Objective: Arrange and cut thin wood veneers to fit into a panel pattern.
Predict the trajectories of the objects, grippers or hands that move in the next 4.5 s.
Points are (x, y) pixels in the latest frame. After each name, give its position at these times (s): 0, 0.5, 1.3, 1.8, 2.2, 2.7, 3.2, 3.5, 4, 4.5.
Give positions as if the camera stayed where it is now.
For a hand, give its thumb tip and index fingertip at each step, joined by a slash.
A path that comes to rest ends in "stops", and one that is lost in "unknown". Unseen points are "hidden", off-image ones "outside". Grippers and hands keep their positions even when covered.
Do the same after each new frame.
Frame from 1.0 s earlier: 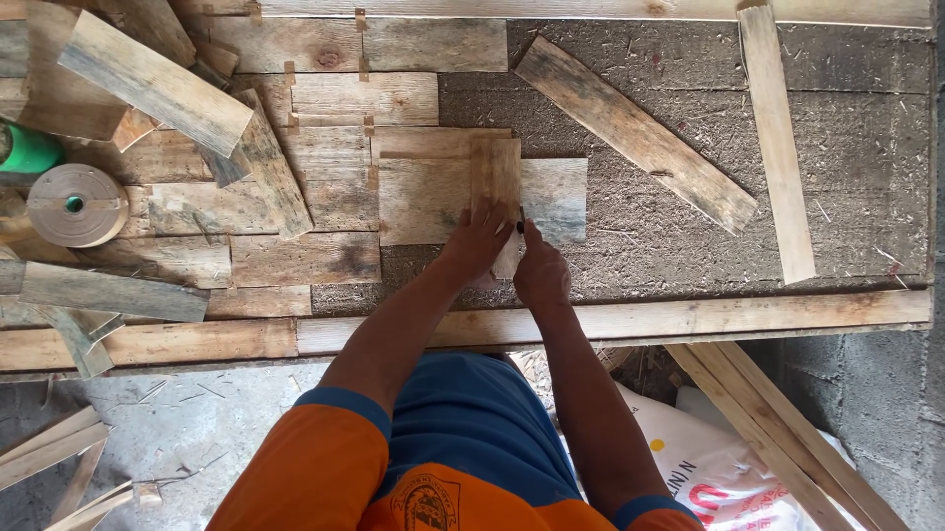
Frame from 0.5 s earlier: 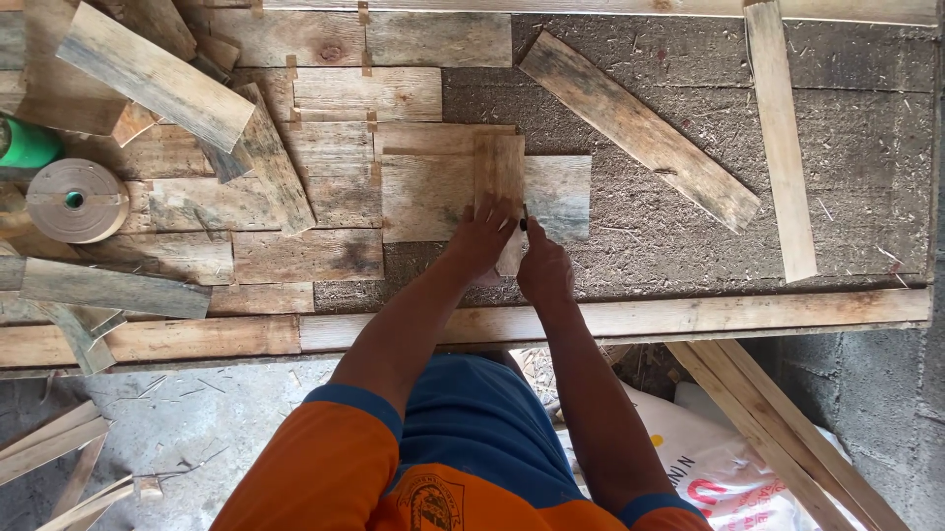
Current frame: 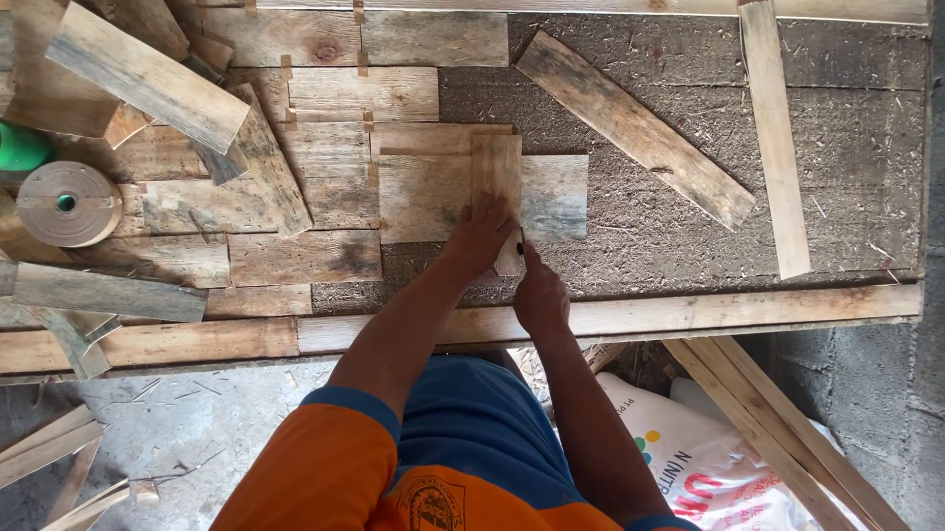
red utility knife: (523, 248) (528, 269) (523, 181) (518, 197) (522, 226) (521, 266) (530, 210) (521, 180) (520, 180) (518, 241)
left hand: (493, 264)/(514, 218) (492, 285)/(513, 216) (497, 267)/(509, 206) (496, 265)/(508, 203) (490, 275)/(506, 209) (496, 252)/(508, 207) (494, 248)/(506, 210) (493, 253)/(506, 205) (493, 244)/(504, 206) (490, 260)/(504, 208)
right hand: (531, 279)/(525, 243) (536, 295)/(533, 261) (527, 209)/(531, 172) (531, 221)/(524, 189) (533, 250)/(527, 220) (529, 299)/(525, 261) (533, 240)/(535, 201) (527, 209)/(533, 172) (527, 208)/(528, 173) (530, 265)/(522, 235)

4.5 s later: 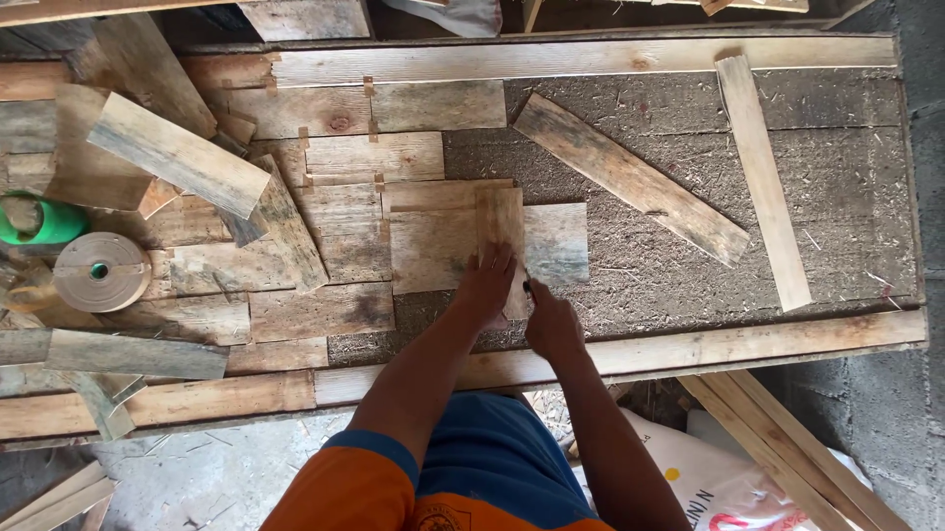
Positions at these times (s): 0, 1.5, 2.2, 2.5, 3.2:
red utility knife: (527, 286) (526, 234) (603, 284) (643, 280) (635, 283)
left hand: (501, 305)/(512, 255) (504, 329)/(515, 260) (500, 299)/(510, 260) (500, 296)/(511, 259) (491, 298)/(505, 257)
right hand: (540, 309)/(531, 280) (536, 265)/(533, 227) (595, 322)/(597, 278) (621, 302)/(647, 260) (581, 250)/(587, 250)

